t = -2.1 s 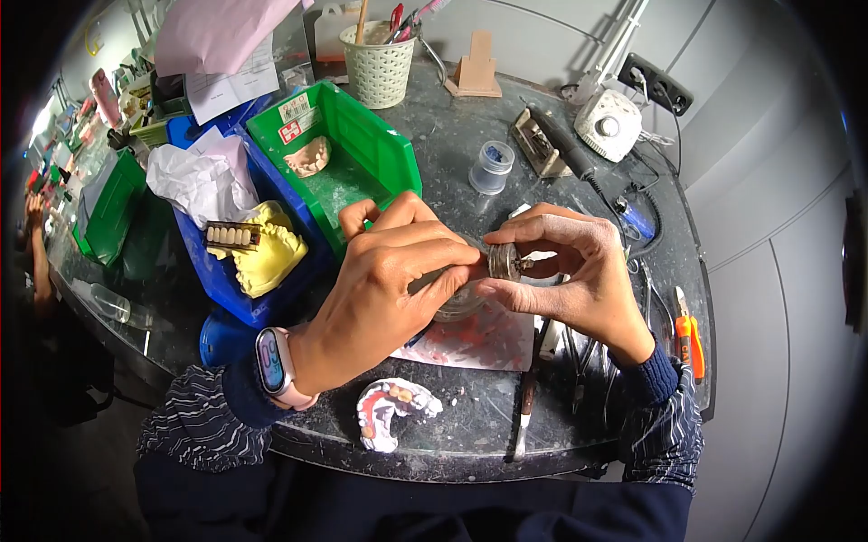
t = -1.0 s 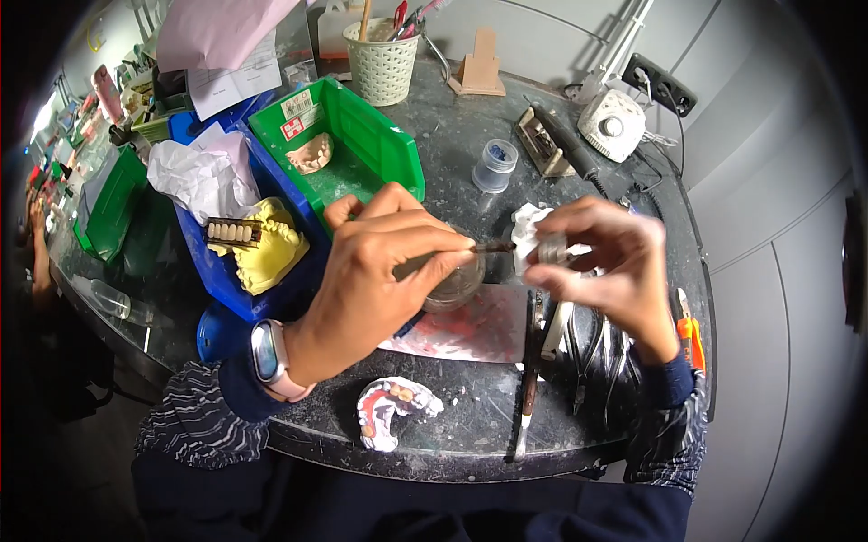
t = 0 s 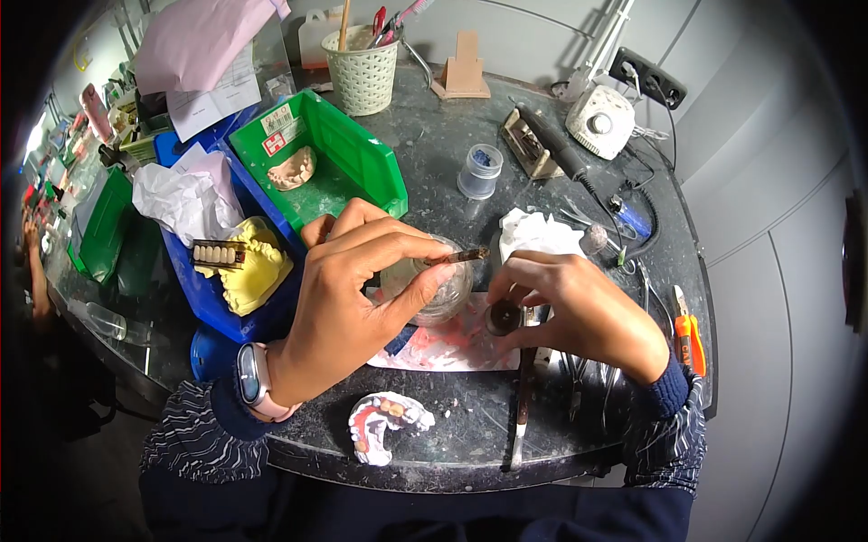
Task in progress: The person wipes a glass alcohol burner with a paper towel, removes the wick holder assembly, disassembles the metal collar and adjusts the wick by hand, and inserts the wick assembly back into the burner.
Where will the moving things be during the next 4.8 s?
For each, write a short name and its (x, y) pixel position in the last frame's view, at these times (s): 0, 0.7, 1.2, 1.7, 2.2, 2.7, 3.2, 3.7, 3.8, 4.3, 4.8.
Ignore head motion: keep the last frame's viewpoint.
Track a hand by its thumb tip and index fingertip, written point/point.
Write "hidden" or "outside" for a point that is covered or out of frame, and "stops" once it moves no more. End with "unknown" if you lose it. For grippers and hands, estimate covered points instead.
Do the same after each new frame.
threaded metal burner collar: (505, 317) (485, 330) (485, 330) (484, 331) (508, 258) (485, 270) (474, 276) (480, 280) (476, 281) (468, 282) (465, 290)
charred burner wick: (468, 255) (470, 272) (460, 265) (456, 259) (471, 274) (480, 276) (489, 278) (499, 280) (497, 282) (491, 287) (485, 293)
left hand: (439, 274)/(434, 258) (438, 287)/(439, 266) (441, 283)/(445, 260) (439, 283)/(437, 252) (446, 288)/(450, 265) (442, 289)/(450, 273) (438, 291)/(444, 276) (443, 299)/(438, 283) (436, 299)/(441, 282) (443, 292)/(444, 272) (441, 303)/(443, 291)
right hand: (505, 342)/(505, 299) (485, 289)/(481, 260) (513, 322)/(504, 302) (509, 349)/(493, 328) (516, 296)/(500, 243) (494, 300)/(478, 240) (484, 319)/(479, 251) (476, 329)/(478, 254) (474, 330)/(476, 255) (479, 313)/(471, 267) (470, 328)/(466, 261)

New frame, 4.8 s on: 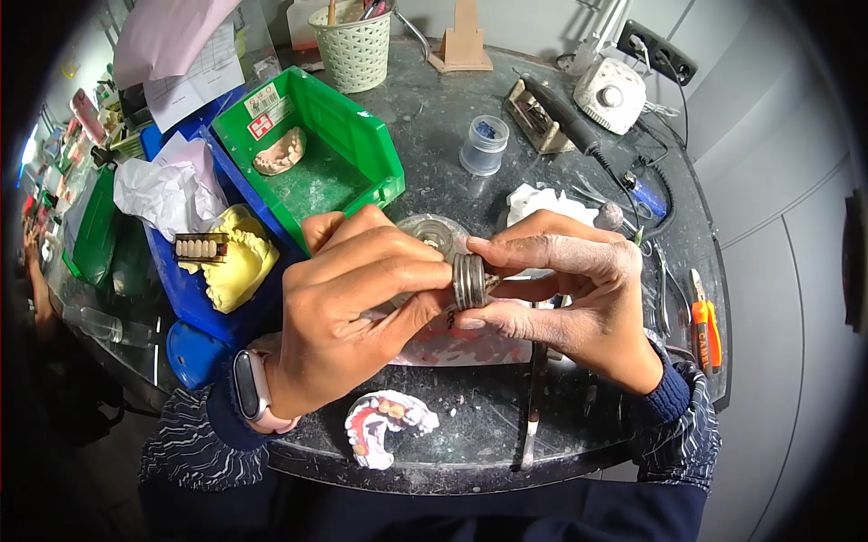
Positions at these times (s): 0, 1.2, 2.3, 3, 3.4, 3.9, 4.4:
threaded metal burner collar: (469, 280) (472, 269) (452, 260) (458, 267) stops
charred burner wick: (492, 282) (497, 269) (477, 259) stops
left hand: (442, 294)/(443, 281) (430, 291)/(429, 265) (429, 288)/(428, 253) (440, 295)/(428, 264) stops
right hand: (476, 324)/(470, 245) (484, 309)/(488, 237) (495, 326)/(481, 312) (506, 264)/(503, 256) (499, 276)/(493, 252) (496, 274)/(477, 241) (495, 270)/(492, 245)

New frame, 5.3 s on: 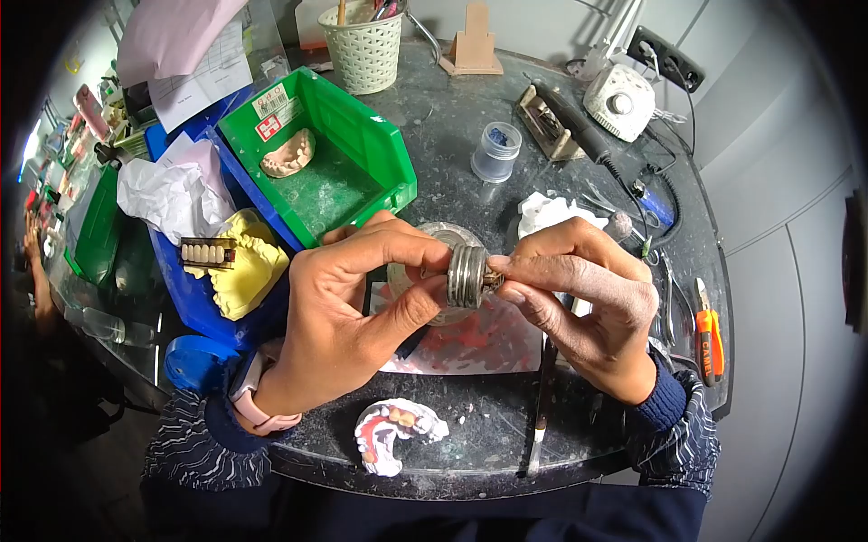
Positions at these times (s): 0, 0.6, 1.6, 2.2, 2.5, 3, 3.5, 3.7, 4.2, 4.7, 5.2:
threaded metal burner collar: (468, 276) (471, 279) (471, 291) (459, 284) (460, 291) (454, 276) (464, 290) (464, 291) (485, 317) (472, 298) (477, 314)
charred burner wick: (492, 280) (496, 278) (492, 288) (483, 287) (482, 297) (476, 277) (485, 297) hidden hidden hidden hidden
left hand: (458, 298)/(447, 268) (452, 305)/(441, 274) (455, 309)/(448, 291) (448, 295)/(441, 276) (450, 296)/(436, 283) (445, 285)/(435, 272) (459, 300)/(437, 284) (461, 300)/(438, 284) (460, 312)/(463, 309) (448, 303)/(451, 299) (459, 308)/(447, 309)
right hand: (504, 287)/(499, 260) (511, 302)/(503, 270) (501, 306)/(488, 283) (500, 317)/(495, 282) (487, 321)/(492, 286) (513, 283)/(511, 276) (485, 328)/(497, 284) (490, 317)/(496, 287) (528, 328)/(517, 321) (492, 322)/(500, 291) (516, 349)/(508, 321)

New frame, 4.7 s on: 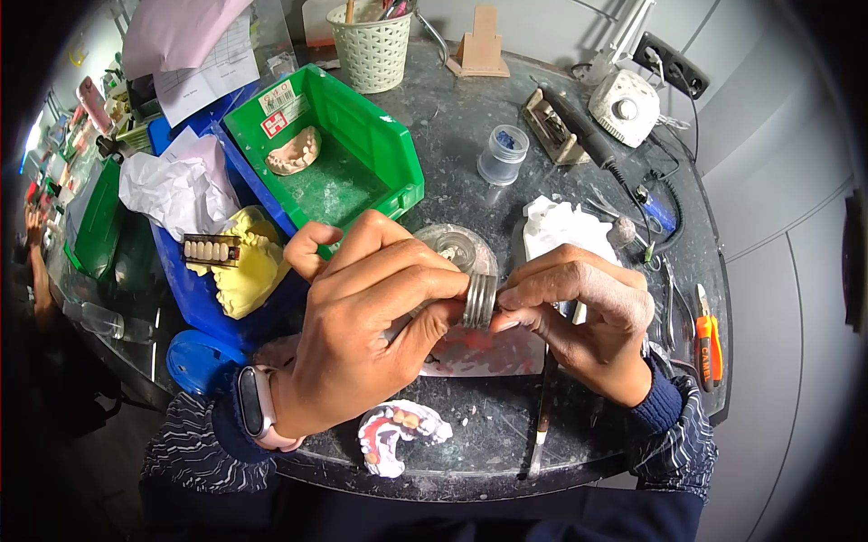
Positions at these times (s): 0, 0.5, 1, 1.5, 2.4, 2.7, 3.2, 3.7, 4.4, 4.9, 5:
threaded metal burner collar: (480, 301) (485, 317) (477, 299) (455, 261) (453, 267) (462, 279) (478, 296) (479, 293) (469, 284) (478, 299) (476, 292)
charred burner wick: hidden hidden (498, 300) (485, 258) (487, 264) (493, 273) (509, 294) (505, 288) (497, 286) (504, 303) (502, 299)
left hand: (456, 306)/(460, 302) (467, 311)/(456, 312) (454, 296)/(450, 297) (440, 274)/(432, 266) (451, 291)/(428, 268) (461, 301)/(433, 280) (470, 317)/(453, 299) (457, 315)/(446, 298) (459, 301)/(442, 285) (466, 316)/(446, 292) (463, 313)/(439, 280)
right hand: (500, 325)/(509, 295) (523, 352)/(516, 325) (497, 317)/(507, 296) (469, 371)/(468, 344) (553, 273)/(572, 286) (533, 284)/(541, 263) (515, 321)/(504, 266) (501, 322)/(495, 268) (516, 297)/(510, 258) (508, 329)/(532, 320) (509, 328)/(532, 319)

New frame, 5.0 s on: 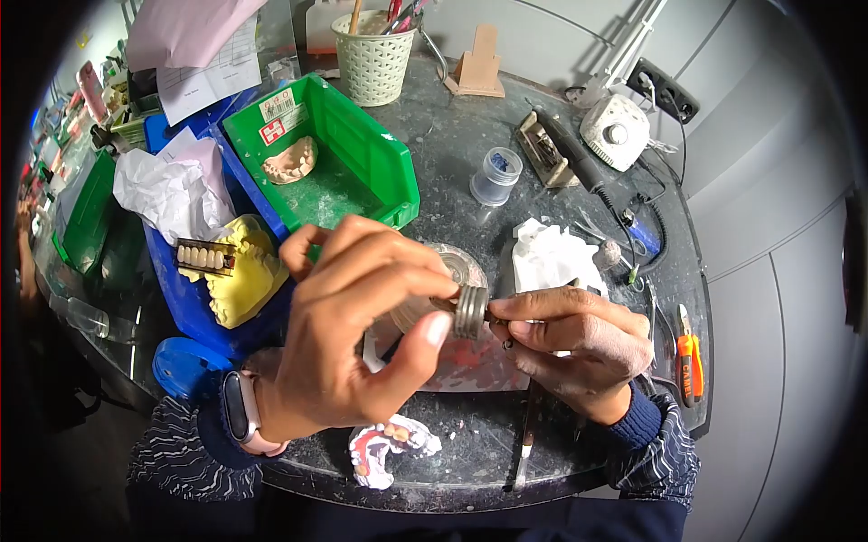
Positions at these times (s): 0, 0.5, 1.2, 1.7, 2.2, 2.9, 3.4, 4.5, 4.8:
charred burner wick: (495, 318) (486, 335) (490, 330) (495, 334) (484, 329) (476, 335) (484, 325) (475, 340) (477, 338)
left hand: (459, 332)/(437, 299) (451, 336)/(455, 332) (460, 336)/(452, 332) (465, 334)/(450, 329) (470, 347)/(443, 328) (468, 343)/(446, 328) (462, 344)/(462, 323) (463, 355)/(479, 324) (472, 353)/(465, 335)
right hand: (501, 346)/(523, 338) (495, 356)/(503, 340) (499, 340)/(487, 315) (505, 346)/(500, 315) (496, 342)/(488, 318) (488, 347)/(490, 327) (494, 334)/(498, 319) (481, 351)/(489, 328) (477, 355)/(485, 335)

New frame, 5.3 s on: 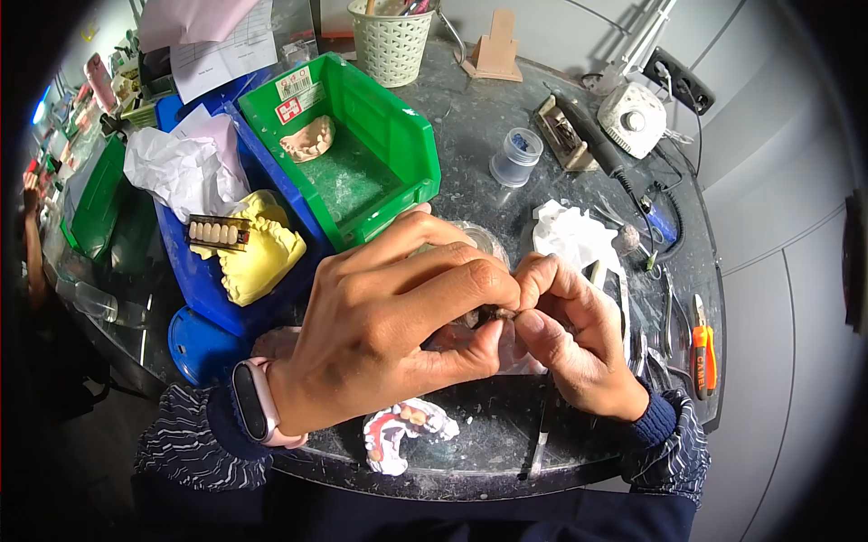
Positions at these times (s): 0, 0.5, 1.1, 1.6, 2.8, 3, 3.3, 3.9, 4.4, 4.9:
threaded metal burner collar: (486, 316) hidden hidden hidden (504, 291) (495, 288) (496, 301) (474, 276) (492, 307) (499, 321)
charred burner wick: (505, 313) (515, 304) (520, 315) (525, 324) (531, 294) (525, 294) (530, 302) (515, 287) (520, 315) hidden
left hand: (488, 328)/(492, 302) (486, 310)/(488, 281) (496, 326)/(500, 306) (508, 329)/(511, 302) (478, 320)/(461, 288) (472, 317)/(474, 283) (472, 322)/(482, 290) (470, 290)/(457, 274) (482, 305)/(473, 295) (455, 308)/(477, 304)
right hand: (517, 320)/(515, 315) (531, 308)/(523, 304) (521, 330)/(522, 316) (537, 328)/(530, 322) (525, 310)/(520, 276) (525, 315)/(525, 280) (520, 322)/(522, 291) (511, 327)/(526, 262) (498, 336)/(532, 299) (501, 338)/(531, 338)

